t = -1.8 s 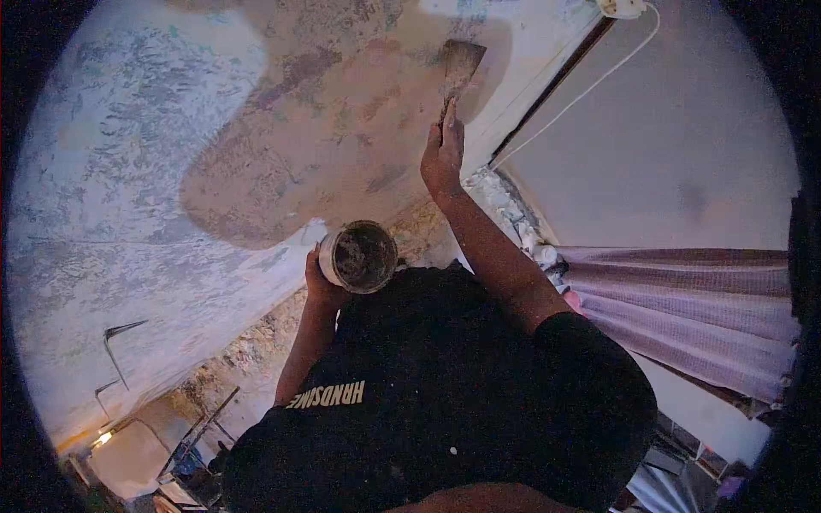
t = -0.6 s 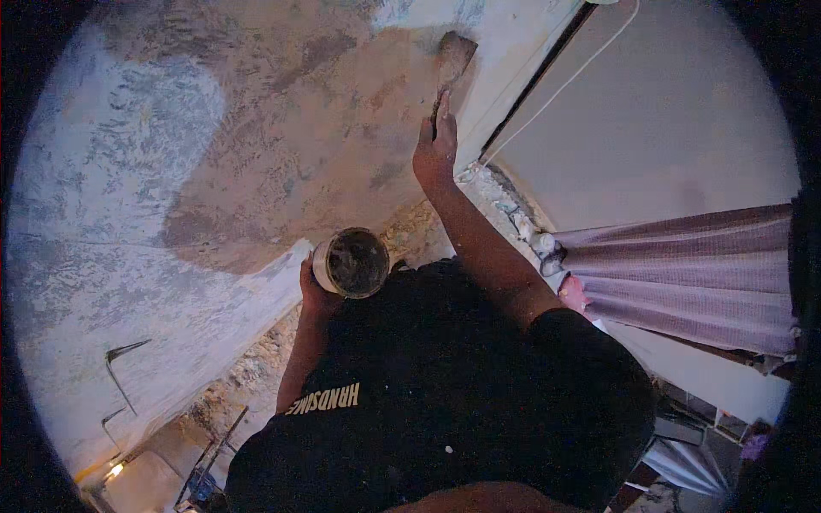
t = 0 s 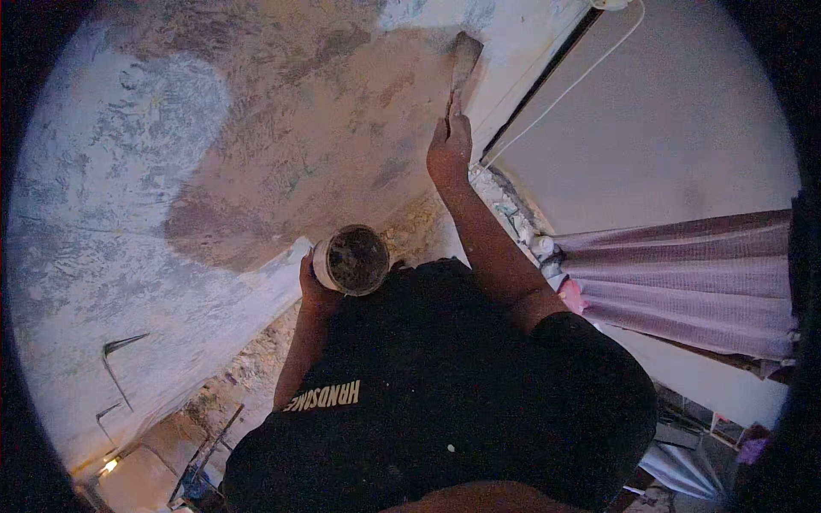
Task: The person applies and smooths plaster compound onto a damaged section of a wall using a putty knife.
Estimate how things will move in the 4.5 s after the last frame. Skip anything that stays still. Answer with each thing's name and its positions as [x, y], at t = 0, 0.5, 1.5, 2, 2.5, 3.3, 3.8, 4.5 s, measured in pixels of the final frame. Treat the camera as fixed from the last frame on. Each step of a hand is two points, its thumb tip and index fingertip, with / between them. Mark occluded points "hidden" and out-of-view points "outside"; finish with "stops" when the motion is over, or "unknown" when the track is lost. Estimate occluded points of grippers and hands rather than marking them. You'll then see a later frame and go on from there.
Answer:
white plastic tub of plaster: [351, 260] [356, 256] [352, 254] [345, 247] [334, 253] [342, 266] [348, 276] [328, 262]
metal putty knife: [460, 80] [466, 79] [473, 111] [403, 241] [352, 248] [337, 269] [342, 273] [347, 258]
left hand: [306, 252]/[334, 237] [311, 246]/[339, 232] [310, 247]/[337, 231] [306, 234]/[334, 221] [307, 245]/[325, 230] [297, 247]/[323, 243] [314, 250]/[330, 246] [303, 255]/[317, 239]
right hand: [442, 123]/[459, 94] [449, 124]/[466, 98] [481, 148]/[475, 131] [455, 251]/[440, 230] [384, 247]/[366, 237] [366, 266]/[357, 257] [356, 274]/[348, 260] [368, 268]/[370, 259]

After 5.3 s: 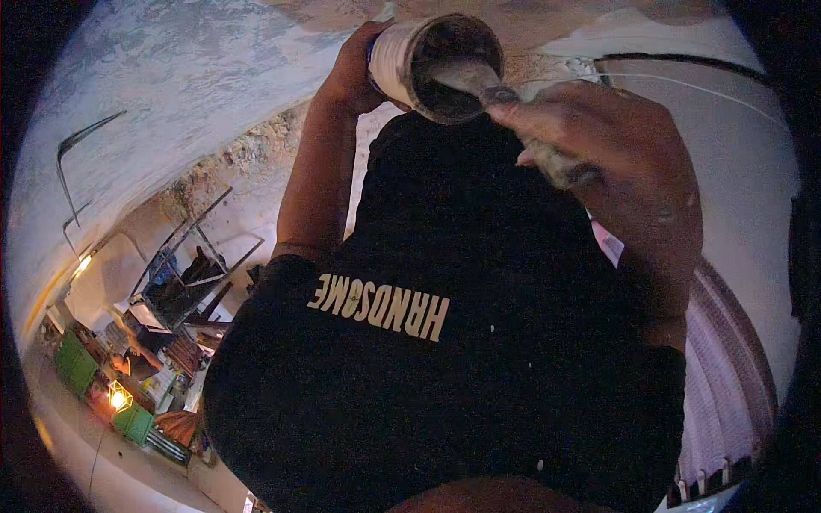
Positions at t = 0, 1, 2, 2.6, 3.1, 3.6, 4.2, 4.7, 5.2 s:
white plastic tub of plaster: [434, 67] [430, 69] [441, 83] [436, 86] [417, 66] [466, 68] [606, 25] [666, 35] [615, 28]
metal putty knife: [494, 96] [505, 79] [499, 75] [496, 68] [519, 75] [591, 95] [693, 93] [689, 74] [710, 53]
left hand: [403, 57]/[419, 36] [396, 54]/[408, 24] [422, 81]/[425, 37] [375, 36]/[422, 37] [343, 42]/[389, 25] [409, 31]/[454, 15] [618, 65]/[604, 9] [649, 40]/[653, 8] [599, 21]/[595, 11]
right hand: [545, 152]/[522, 118] [546, 116]/[536, 75] [550, 79]/[566, 62] [537, 74]/[518, 53] [619, 84]/[589, 74] [628, 185]/[633, 154] [694, 172]/[678, 117] [707, 119]/[684, 108] [707, 87]/[717, 81]

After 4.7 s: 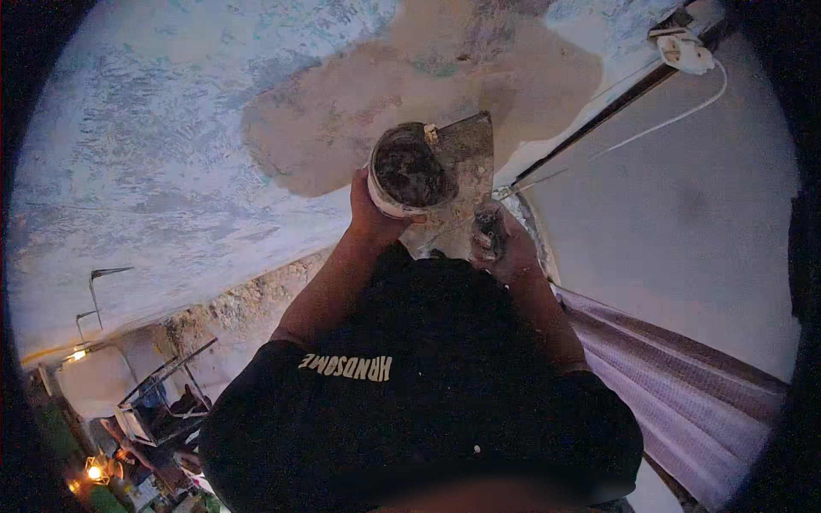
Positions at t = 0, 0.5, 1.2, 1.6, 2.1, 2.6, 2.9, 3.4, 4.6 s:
white plastic tub of plaster: [410, 171] [411, 177] [397, 202] [406, 205] [405, 211] [408, 193] [404, 197] [390, 189] [399, 227]
metal putty knife: [476, 177] [497, 135] [471, 98] [461, 99] [463, 107] [476, 149] [483, 211] [496, 202] [446, 219]
left hand: [384, 193]/[401, 152] [382, 187]/[401, 170] [374, 211]/[381, 187] [384, 222]/[394, 185] [363, 206]/[406, 197] [357, 184]/[393, 167] [356, 176]/[390, 162] [343, 182]/[376, 165] [380, 251]/[392, 201]
right hand: [507, 205]/[484, 211] [510, 170]/[514, 157] [494, 134]/[489, 119] [484, 145]/[477, 121] [489, 154]/[482, 130] [510, 195]/[503, 173] [523, 241]/[520, 227] [537, 233]/[526, 215] [501, 227]/[482, 212]

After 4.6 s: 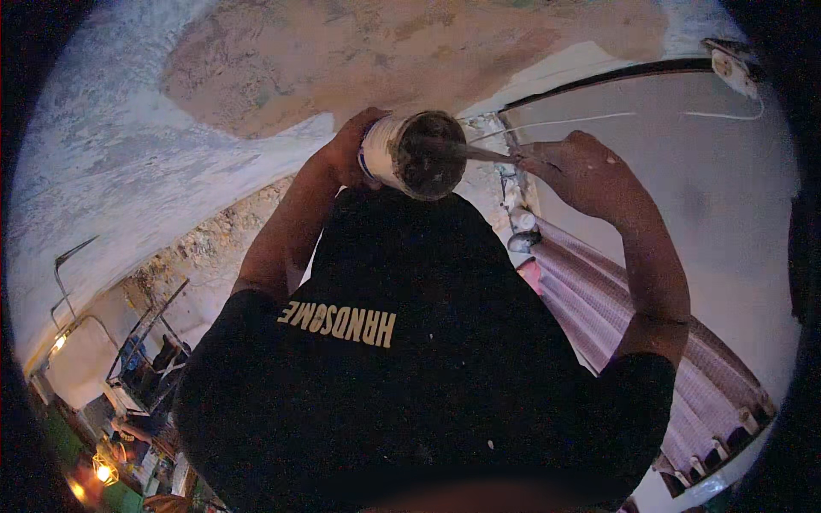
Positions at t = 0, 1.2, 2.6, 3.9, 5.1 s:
white plastic tub of plaster: [413, 154] [418, 129] [440, 152] [427, 127] [437, 131]
metal putty knife: [480, 154] [489, 144] [496, 145] [497, 140] [507, 36]
left hand: [393, 180]/[403, 124] [404, 145]/[404, 115] [410, 112]/[437, 121] [394, 110]/[406, 92] [426, 141]/[430, 114]
right hand: [539, 171]/[521, 153] [538, 179]/[527, 150] [532, 133]/[533, 126] [537, 155]/[526, 168] [523, 78]/[524, 54]

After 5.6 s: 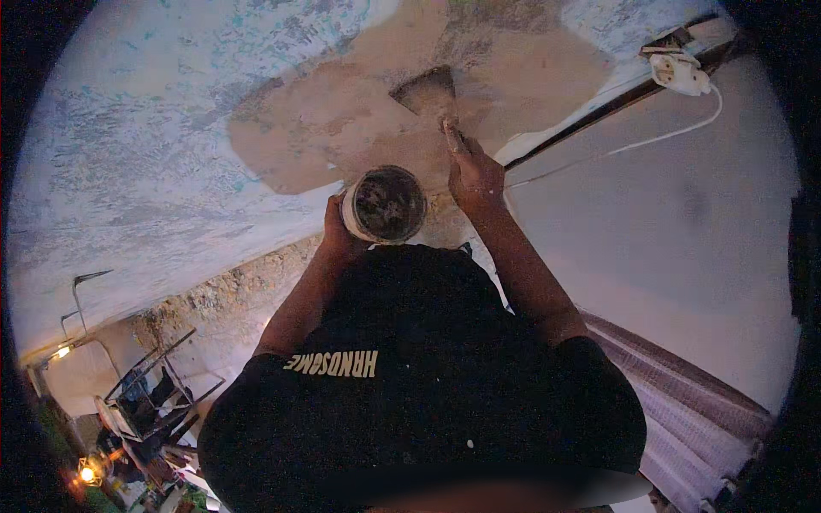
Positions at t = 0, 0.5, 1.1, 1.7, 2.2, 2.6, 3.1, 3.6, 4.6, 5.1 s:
white plastic tub of plaster: [384, 205] [376, 211] [365, 215] [370, 215] [369, 219] [367, 217] [366, 214] [369, 216] [379, 212] [384, 219]
metal putty knife: [437, 106] [448, 124] [433, 99] [447, 109] [440, 114] [445, 127] [466, 150] [445, 120] [429, 104] [434, 129]
left hand: [346, 191]/[379, 183] [371, 222]/[366, 192] [325, 203]/[356, 194] [330, 204]/[365, 195] [336, 208]/[365, 199] [326, 203]/[362, 196] [341, 214]/[367, 197] [337, 208]/[368, 198] [373, 236]/[371, 196] [372, 221]/[382, 199]
right hand: [457, 157]/[450, 123] [459, 166]/[458, 140] [442, 143]/[439, 114] [457, 161]/[458, 134] [460, 168]/[450, 136] [452, 174]/[452, 147] [455, 191]/[457, 168] [450, 161]/[459, 135] [440, 143]/[443, 109] [446, 168]/[449, 137]

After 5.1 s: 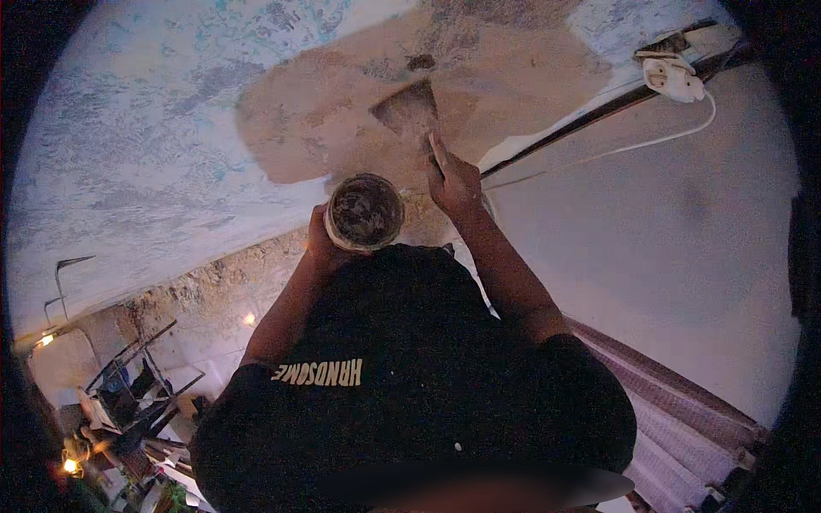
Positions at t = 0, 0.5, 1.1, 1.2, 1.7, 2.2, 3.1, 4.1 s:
white plastic tub of plaster: [363, 213] [353, 197] [352, 197] [349, 204] [350, 226] [341, 226] [342, 238] [343, 239]
metal putty knife: [418, 124] [440, 175] [397, 221] [396, 229] [402, 257] [412, 264] [387, 246] [389, 252]
left hand: [351, 214]/[362, 193] [353, 208]/[352, 187] [345, 224]/[336, 184] [325, 209]/[340, 190] [326, 226]/[344, 216] [324, 235]/[345, 217] [326, 235]/[322, 214] [317, 225]/[324, 219]
right hand: [428, 164]/[433, 133] [452, 205]/[447, 183] [441, 236]/[410, 215] [443, 242]/[412, 227] [448, 269]/[403, 249] [450, 277]/[425, 260] [416, 264]/[411, 250] [397, 260]/[399, 253]

